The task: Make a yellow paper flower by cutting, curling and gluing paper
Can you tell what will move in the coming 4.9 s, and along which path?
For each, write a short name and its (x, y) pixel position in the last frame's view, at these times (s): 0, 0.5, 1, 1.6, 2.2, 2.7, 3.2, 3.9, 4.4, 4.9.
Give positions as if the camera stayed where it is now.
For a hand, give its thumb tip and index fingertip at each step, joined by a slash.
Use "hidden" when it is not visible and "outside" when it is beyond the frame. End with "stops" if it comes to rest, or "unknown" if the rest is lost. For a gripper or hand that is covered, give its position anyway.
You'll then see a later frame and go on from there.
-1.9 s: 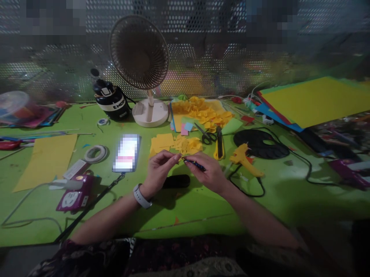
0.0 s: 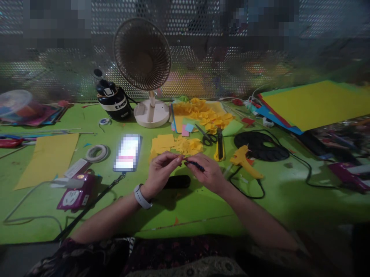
fringed yellow paper strip: (183, 159) (183, 162) (183, 161) (183, 158) (175, 157) (183, 158) (179, 162) (177, 159) (181, 159) (181, 159)
left hand: (182, 160)/(180, 160) (183, 161)/(179, 162) (182, 161)/(181, 161) (180, 158)/(179, 157) (171, 149)/(170, 149) (183, 162)/(183, 162) (184, 165)/(184, 164) (180, 162)/(180, 158) (178, 173)/(178, 166) (179, 188)/(186, 180)
right hand: (187, 165)/(183, 162) (187, 167)/(183, 164) (188, 166)/(183, 163) (190, 163)/(185, 161) (192, 159)/(189, 159) (191, 159)/(191, 159) (191, 167)/(185, 161) (190, 161)/(185, 159) (196, 162)/(194, 166) (199, 159)/(198, 160)

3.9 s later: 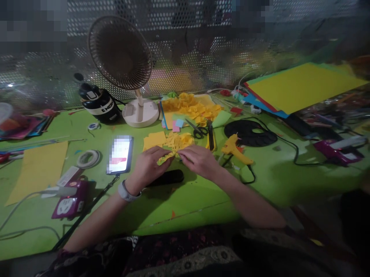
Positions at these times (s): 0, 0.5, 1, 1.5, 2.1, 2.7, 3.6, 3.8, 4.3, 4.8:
yellow hot glue gun: (236, 149) (236, 149) (236, 149) (236, 149) (233, 145) (247, 131) (202, 138) (198, 144) (202, 138) (190, 149)
small yellow paper piece: hidden hidden hidden hidden (188, 140) (186, 137) (183, 143) (182, 145) (177, 141) (164, 130)
left hand: (171, 158)/(171, 154) (170, 168)/(170, 162) (172, 182)/(179, 174) (183, 149)/(182, 146) (186, 142)/(187, 143) (184, 139)/(184, 138) (181, 149)/(179, 149) (182, 148)/(179, 151) (177, 144)/(175, 147) (166, 135)/(168, 138)
right hand: (181, 155)/(177, 154) (189, 156)/(187, 160) (190, 153)/(190, 154) (229, 136)/(226, 133) (237, 157)/(239, 146) (229, 138)/(232, 135) (192, 142)/(195, 141) (192, 146)/(193, 142) (190, 141)/(193, 140) (181, 152)/(184, 150)

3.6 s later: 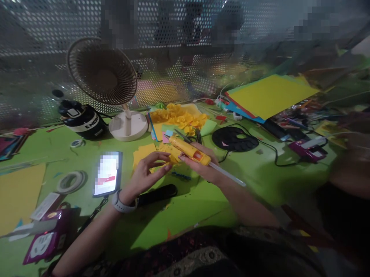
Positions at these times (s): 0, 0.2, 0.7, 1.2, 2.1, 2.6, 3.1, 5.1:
yellow hot glue gun: (191, 152) (187, 157) (191, 151) (180, 163) (179, 162) (179, 162) (179, 162) (207, 173)
small yellow paper piece: (173, 158) (172, 159) (167, 156) (153, 146) (154, 147) stops
left hand: (171, 165)/(169, 164) (172, 163)/(169, 166) (166, 159)/(165, 162) (155, 151)/(158, 154) stops
right hand: (181, 157)/(185, 155) (182, 160)/(182, 156) (179, 155)/(182, 154) (172, 167)/(175, 165) (172, 166)/(179, 167) (171, 167)/(181, 169) (171, 167)/(181, 169) (188, 163)/(191, 160)

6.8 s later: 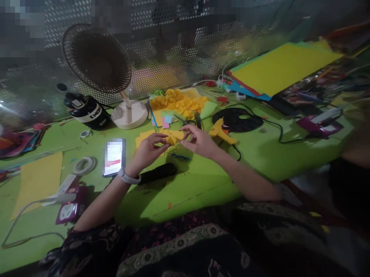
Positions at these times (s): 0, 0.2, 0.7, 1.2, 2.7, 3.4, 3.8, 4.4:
fringed yellow paper strip: (166, 148) (167, 148) (170, 148) (170, 144) (173, 144) (171, 145) (174, 145) (176, 145)
small yellow paper piece: (175, 137) (177, 139) (183, 133) (183, 134) (179, 137) (180, 139) stops
right hand: (179, 143)/(179, 134) (180, 143)/(182, 143) (186, 136)/(186, 137) (187, 136)/(186, 138) (183, 139)/(182, 141) (183, 140)/(183, 143) (184, 142)/(180, 143) (181, 146)/(177, 143)

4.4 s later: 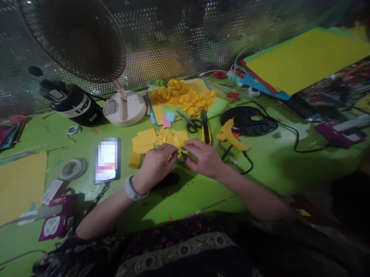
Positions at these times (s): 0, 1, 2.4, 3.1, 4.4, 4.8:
left hand: (175, 152)/(177, 153) (176, 154)/(180, 149) (172, 146)/(173, 147) (171, 147)/(171, 150) stops
right hand: (185, 154)/(181, 150) (186, 150)/(181, 151) (182, 156)/(176, 151) (181, 157)/(176, 153) stops

